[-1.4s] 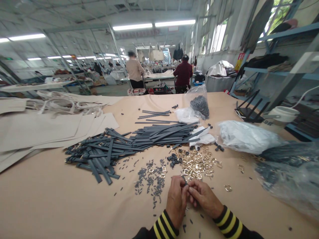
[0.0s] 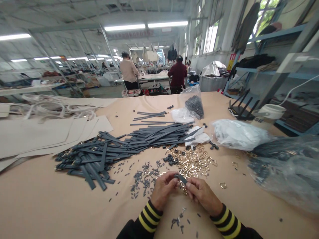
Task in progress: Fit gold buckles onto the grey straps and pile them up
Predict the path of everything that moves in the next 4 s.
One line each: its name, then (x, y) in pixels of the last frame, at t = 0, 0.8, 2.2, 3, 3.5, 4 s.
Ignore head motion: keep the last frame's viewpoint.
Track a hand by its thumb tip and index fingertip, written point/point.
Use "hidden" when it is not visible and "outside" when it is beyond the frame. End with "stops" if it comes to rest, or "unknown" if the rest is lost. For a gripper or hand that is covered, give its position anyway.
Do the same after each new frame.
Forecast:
grey strap: (192, 187) (193, 191) (196, 195) (192, 185) (191, 187) (192, 194)
small grey keeper loop: (178, 176) (184, 184) (185, 191) hidden hidden (182, 189)
left hand: (178, 180)/(179, 174) (182, 185)/(184, 180) (183, 186)/(187, 183) (182, 185)/(187, 186) (185, 187)/(184, 189) (184, 187)/(183, 189)
right hand: (186, 183)/(187, 192) (187, 186)/(189, 195) (188, 191)/(188, 201) (182, 184)/(183, 188) (182, 186)/(184, 190) (188, 189)/(190, 198)

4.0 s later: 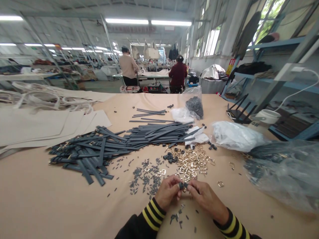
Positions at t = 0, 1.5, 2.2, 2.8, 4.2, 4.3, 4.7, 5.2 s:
grey strap: (192, 191) (193, 194) (193, 189) (187, 182) (186, 189) (186, 190) (181, 188) (180, 186)
gold buckle: (159, 174) (159, 174) (158, 173) hidden (175, 176) (176, 178) (187, 192) (184, 193)
left hand: (184, 184)/(183, 186) (180, 184)/(181, 190) (158, 175)/(160, 174) (173, 184)/(177, 186) (176, 175)/(174, 177) (177, 177)/(175, 179) (186, 188)/(186, 193) (186, 190)/(186, 190)
right hand: (188, 185)/(190, 195) (190, 190)/(192, 197) (187, 189)/(188, 193) (181, 183)/(181, 186) (187, 190)/(183, 189) (188, 191)/(183, 191) (189, 191)/(187, 191) (186, 194)/(185, 194)

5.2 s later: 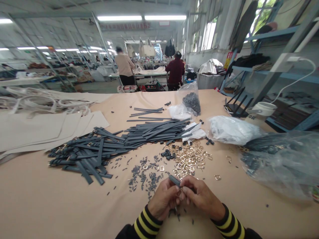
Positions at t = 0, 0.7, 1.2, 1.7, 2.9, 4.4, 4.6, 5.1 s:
grey strap: (176, 182) (176, 183) (174, 182) (174, 183) (207, 207) (191, 188) (202, 184) (189, 172)
gold buckle: (180, 189) (177, 187) (179, 187) (179, 188) hidden (177, 186) (175, 183) (169, 176)
left hand: (181, 185)/(182, 185) (181, 183)/(180, 183) (178, 184)/(179, 187) (180, 185)/(179, 187) (182, 198)/(182, 197) (179, 184)/(178, 190) (179, 182)/(177, 187) (174, 175)/(173, 180)
right hand: (182, 189)/(181, 189) (180, 190)/(178, 190) (181, 188)/(182, 191) (179, 188)/(182, 187) (183, 196)/(184, 196) (183, 190)/(184, 195) (183, 184)/(182, 187) (174, 155)/(171, 156)

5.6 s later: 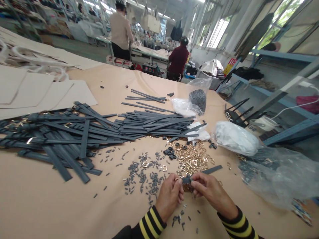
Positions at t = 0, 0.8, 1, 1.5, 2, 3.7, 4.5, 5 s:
grey strap: (202, 173) (207, 178) (209, 179) (213, 193) (206, 200) (200, 199) (190, 200) (109, 130)
gold buckle: (179, 181) (182, 186) (183, 187) (185, 189) (189, 197) hidden hidden hidden
small grey keeper loop: (191, 179) (191, 184) (191, 186) (191, 189) (194, 199) (193, 196) hidden hidden
left hand: (184, 180)/(182, 186) (184, 181)/(185, 194) (186, 185)/(186, 193) (189, 187)/(186, 191) (193, 194)/(189, 198) (189, 196)/(189, 196) (194, 204)/(191, 196) (103, 133)/(101, 132)
right hand: (191, 183)/(191, 184) (184, 188)/(188, 190) (187, 187)/(186, 191) (197, 193)/(196, 190) (198, 202)/(200, 208) (195, 199)/(197, 205) unknown

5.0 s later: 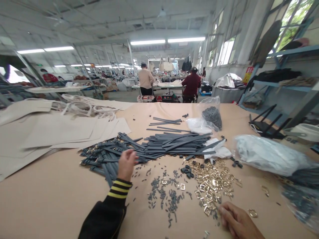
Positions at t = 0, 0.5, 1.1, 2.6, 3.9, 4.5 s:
grey strap: hidden (183, 143) (225, 200) (211, 206) (207, 195) (205, 196)
small grey keeper loop: hidden hidden hidden (188, 167) (190, 167) (198, 187)
left hand: (135, 151)/(134, 150) (171, 151)/(173, 151) (198, 191)/(198, 194) (201, 199)/(205, 204) (189, 176)/(192, 178) (197, 186)/(193, 189)
right hand: (219, 208)/(224, 223) (223, 205)/(223, 215) (252, 201)/(251, 201) (204, 203)/(207, 208) (208, 196)/(208, 200) (205, 196)/(206, 207)

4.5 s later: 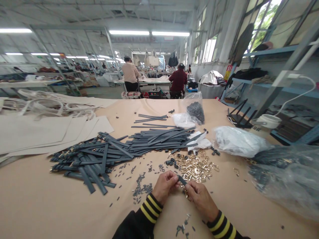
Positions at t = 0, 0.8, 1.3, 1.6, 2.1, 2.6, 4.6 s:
grey strap: (186, 185) (189, 200) (192, 192) (192, 190) (190, 188) (192, 188) (185, 190)
gold buckle: (162, 179) (162, 179) (174, 179) (174, 179) (178, 183) (183, 188) hidden
small grey keeper loop: (179, 178) (182, 195) hidden hidden hidden hidden hidden
left hand: (179, 177)/(176, 180) (190, 200)/(186, 189) (172, 185)/(176, 184) (172, 182)/(175, 184) (184, 197)/(190, 199) (185, 189)/(182, 190) unknown
right hand: (186, 185)/(188, 195) (187, 195)/(185, 202) (193, 193)/(194, 200) (193, 191)/(194, 197) (188, 186)/(189, 195) (185, 189)/(185, 188) (188, 191)/(184, 196)

